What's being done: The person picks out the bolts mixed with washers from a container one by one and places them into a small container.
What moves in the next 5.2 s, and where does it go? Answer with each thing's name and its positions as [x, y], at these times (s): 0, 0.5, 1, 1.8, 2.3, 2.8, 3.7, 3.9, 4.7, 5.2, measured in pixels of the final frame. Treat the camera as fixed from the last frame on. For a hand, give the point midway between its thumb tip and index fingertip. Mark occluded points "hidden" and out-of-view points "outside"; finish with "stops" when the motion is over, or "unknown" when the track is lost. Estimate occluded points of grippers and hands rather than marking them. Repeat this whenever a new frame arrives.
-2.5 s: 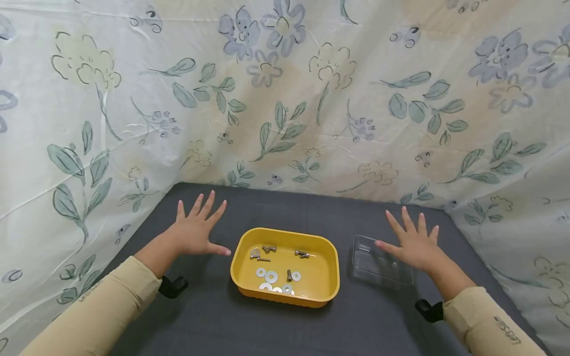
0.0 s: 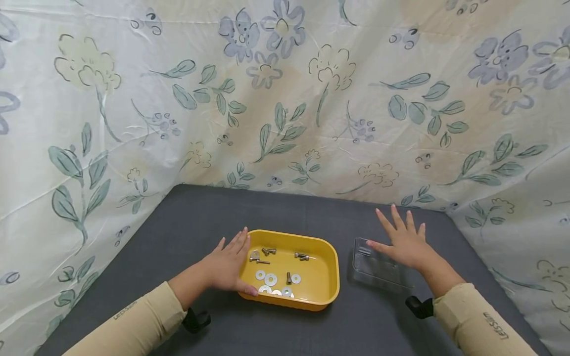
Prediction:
short silver bolt: [289, 278] [289, 278] [289, 278] [289, 278] [289, 278] [289, 278] [287, 278] [284, 276] [273, 260] [274, 253]
right hand: [375, 226] [364, 217] [340, 214] [301, 233] [289, 246] [286, 254] [291, 277] [290, 277] [284, 271] [278, 263]

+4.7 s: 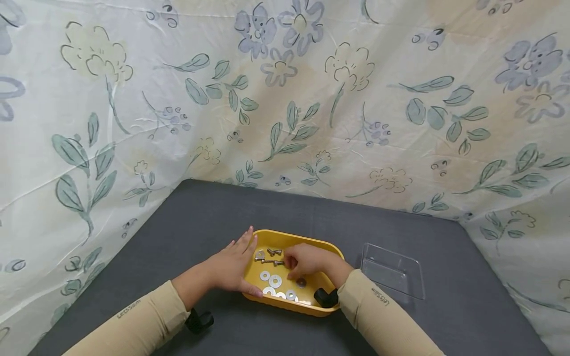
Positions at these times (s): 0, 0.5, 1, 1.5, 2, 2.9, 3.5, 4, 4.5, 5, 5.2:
short silver bolt: [279, 263] [280, 256] [277, 261] [277, 257] [279, 259] [283, 261] [282, 254] [291, 240] [321, 229] [367, 234] [376, 239]
right hand: [290, 275] [284, 266] [283, 268] [276, 264] [281, 265] [283, 268] [283, 258] [292, 243] [322, 235] [367, 238] [378, 244]

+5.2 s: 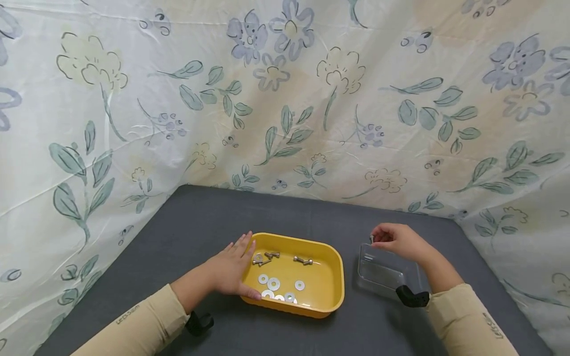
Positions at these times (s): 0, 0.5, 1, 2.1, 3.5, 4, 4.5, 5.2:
short silver bolt: [371, 239] [376, 256] [364, 284] stops
short silver bolt: [307, 263] [307, 263] [307, 263] [307, 263] [307, 263] [303, 267] [298, 267] [293, 270]
right hand: [373, 244] [381, 255] [381, 254] [332, 234] [308, 261] [311, 271] [303, 271] [295, 274]

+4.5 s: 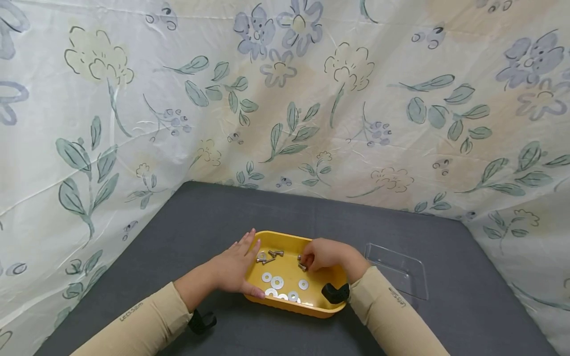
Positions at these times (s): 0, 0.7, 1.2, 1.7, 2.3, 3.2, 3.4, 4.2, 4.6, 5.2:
short silver bolt: [303, 267] [298, 270] [297, 272] [295, 267] [303, 255] [354, 234] [365, 235] [389, 256] [388, 257] [378, 284]
right hand: [307, 270] [300, 274] [298, 276] [298, 269] [305, 258] [356, 237] [368, 238] [390, 258] stops

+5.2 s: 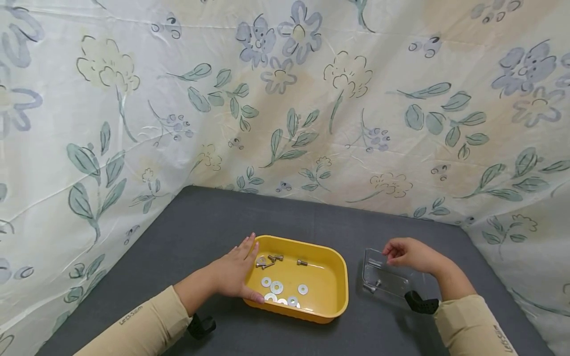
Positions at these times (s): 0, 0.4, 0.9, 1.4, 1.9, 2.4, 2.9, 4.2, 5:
right hand: [387, 261] [384, 258] [365, 252] [337, 251] [316, 251] [315, 255] [312, 266] [301, 272] [301, 278]

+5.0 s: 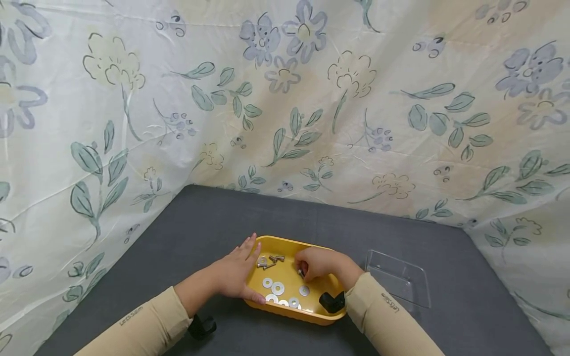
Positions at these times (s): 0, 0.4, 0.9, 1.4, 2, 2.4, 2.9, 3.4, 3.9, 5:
short silver bolt: [301, 272] [301, 271] [296, 265] [301, 257] [327, 246] [345, 239] [365, 241] [383, 246] [391, 257] [371, 269]
right hand: [304, 279] [303, 276] [298, 269] [302, 263] [329, 250] [346, 245] [367, 245] [384, 250] [392, 260] [392, 254]

